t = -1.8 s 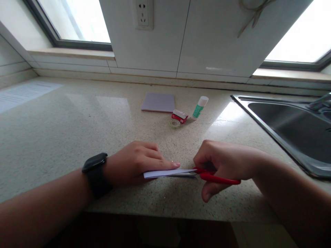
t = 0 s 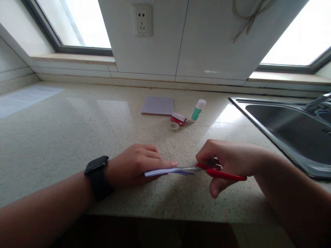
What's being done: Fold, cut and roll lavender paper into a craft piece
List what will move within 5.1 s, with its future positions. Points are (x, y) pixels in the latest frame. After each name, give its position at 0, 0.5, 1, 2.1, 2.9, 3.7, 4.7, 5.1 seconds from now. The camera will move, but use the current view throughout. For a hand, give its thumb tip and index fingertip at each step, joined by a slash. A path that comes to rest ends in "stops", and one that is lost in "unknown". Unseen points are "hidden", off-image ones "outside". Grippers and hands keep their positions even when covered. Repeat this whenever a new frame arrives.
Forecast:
folded lavender paper sheet: (164, 171) (166, 153) (166, 147) (171, 146) (164, 154) (167, 168) (165, 160) (165, 158)
red-handled scissors: (209, 171) (213, 127) (207, 127) (206, 130) (218, 133) (219, 140) (230, 162) (231, 156)
left hand: (164, 172)/(180, 169) (166, 160)/(172, 165) (166, 157)/(169, 144) (156, 140)/(153, 142) (156, 150)/(155, 149) (159, 156)/(157, 162) (150, 148)/(151, 154) (148, 148)/(150, 152)
right hand: (215, 201)/(218, 174) (191, 144)/(193, 140) (181, 146)/(190, 140) (184, 137)/(188, 139) (188, 143)/(196, 144) (188, 159)/(199, 151) (235, 196)/(240, 168) (232, 181)/(242, 165)

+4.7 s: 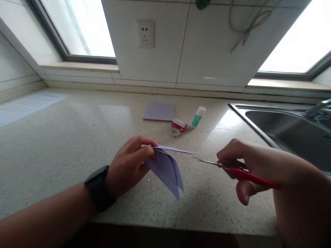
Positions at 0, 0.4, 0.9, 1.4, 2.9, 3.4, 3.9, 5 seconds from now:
folded lavender paper sheet: (167, 167) (166, 165) (169, 172) (169, 170) (174, 181) (174, 182) stops
red-handled scissors: (230, 169) (232, 163) (227, 168) (230, 169) (210, 173) stops
left hand: (152, 155)/(153, 161) (150, 154)/(152, 159) (155, 159)/(155, 165) (153, 158)/(155, 162) (160, 163)/(160, 170) stops
right hand: (236, 205)/(241, 176) (233, 190)/(243, 172) (233, 199)/(239, 177) (239, 200)/(244, 178) (217, 206)/(223, 183) (215, 203)/(223, 183) (214, 202)/(223, 185) (216, 204)/(223, 184)

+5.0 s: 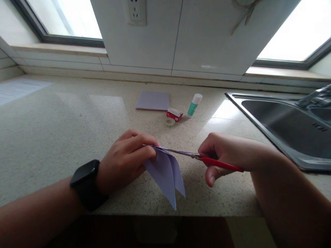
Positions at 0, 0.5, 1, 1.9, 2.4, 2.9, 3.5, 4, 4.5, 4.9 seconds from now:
folded lavender paper sheet: (167, 172) (167, 172) (166, 172) (166, 173) (165, 157) (160, 144) (157, 141) (158, 143) (159, 145) (162, 137)
red-handled scissors: (204, 159) (204, 159) (204, 159) (203, 158) (215, 133) (198, 132) (193, 138) (194, 139) stops
left hand: (153, 153)/(151, 161) (153, 153)/(152, 161) (153, 153)/(152, 161) (153, 153)/(153, 161) (152, 154)/(153, 154) (152, 141)/(154, 134) (153, 136)/(150, 140) (155, 141)/(144, 142) (148, 133)/(138, 139) (148, 128)/(138, 134)
right hand: (209, 190)/(217, 171) (208, 190)/(217, 171) (205, 187)/(216, 173) (203, 185)/(214, 173) (204, 151)/(220, 146) (193, 141)/(205, 144) (196, 140)/(204, 142) (168, 147)/(163, 132) (172, 142)/(170, 141) (181, 135)/(180, 135)

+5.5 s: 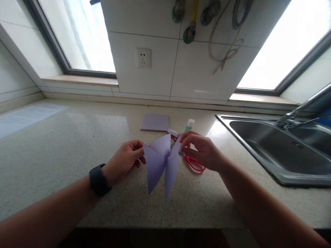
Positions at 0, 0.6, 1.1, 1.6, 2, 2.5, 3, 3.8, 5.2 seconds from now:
folded lavender paper sheet: (163, 161) (159, 176) (153, 183) (163, 176) (163, 173) (162, 175) (162, 175) (162, 173) (163, 180)
red-handled scissors: (189, 161) (189, 161) (189, 161) (189, 161) (189, 161) (187, 153) stops
left hand: (151, 148)/(147, 152) (151, 154)/(145, 156) (142, 140)/(143, 141) (161, 186)/(162, 162) (157, 186)/(160, 152) (153, 188)/(159, 150) (156, 178)/(159, 151) (154, 174)/(162, 150) (162, 174)/(164, 170)
right hand: (181, 150)/(182, 149) (184, 169)/(175, 171) (175, 192)/(163, 187) (173, 189)/(164, 167) (177, 190)/(167, 161) (185, 155)/(182, 148) (188, 156)/(188, 149) (179, 158)/(178, 149) (168, 179)/(167, 177)

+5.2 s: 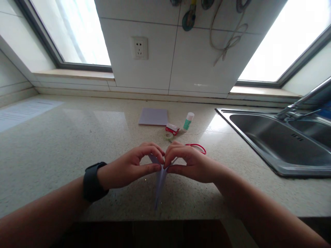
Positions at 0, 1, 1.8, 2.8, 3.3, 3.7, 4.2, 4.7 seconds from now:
folded lavender paper sheet: (161, 174) (162, 165) (158, 153) (148, 155) (147, 151) stops
red-handled scissors: (191, 147) (191, 147) hidden (191, 150) (183, 146) (175, 156) stops
left hand: (160, 168)/(163, 164) (161, 163)/(162, 162) (154, 145)/(154, 138) (158, 154)/(156, 153) (154, 148)/(152, 145) stops
right hand: (167, 173)/(166, 170) (166, 162)/(167, 159) (168, 148)/(171, 151) (195, 153)/(195, 149) (185, 152)/(180, 144) (168, 166)/(172, 153) (168, 165)/(171, 154) (167, 162)/(171, 154)

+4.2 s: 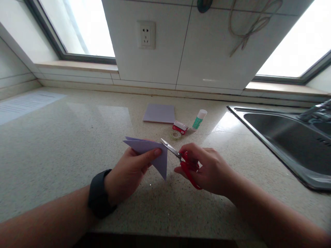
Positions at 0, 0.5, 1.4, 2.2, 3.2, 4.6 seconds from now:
folded lavender paper sheet: (153, 152) (154, 153) (154, 151) (157, 156) (170, 145) (177, 144)
red-handled scissors: (185, 161) (184, 160) (189, 147) (193, 152) (205, 164) (205, 164)
left hand: (161, 149)/(158, 146) (161, 150)/(159, 147) (154, 144)/(157, 144) (156, 153)/(162, 136) (161, 147)/(166, 140) (161, 145)/(160, 147)
right hand: (177, 170)/(181, 158) (176, 168)/(181, 157) (189, 151)/(189, 142) (198, 154)/(194, 152) (183, 138)/(183, 138) (185, 142)/(186, 142)

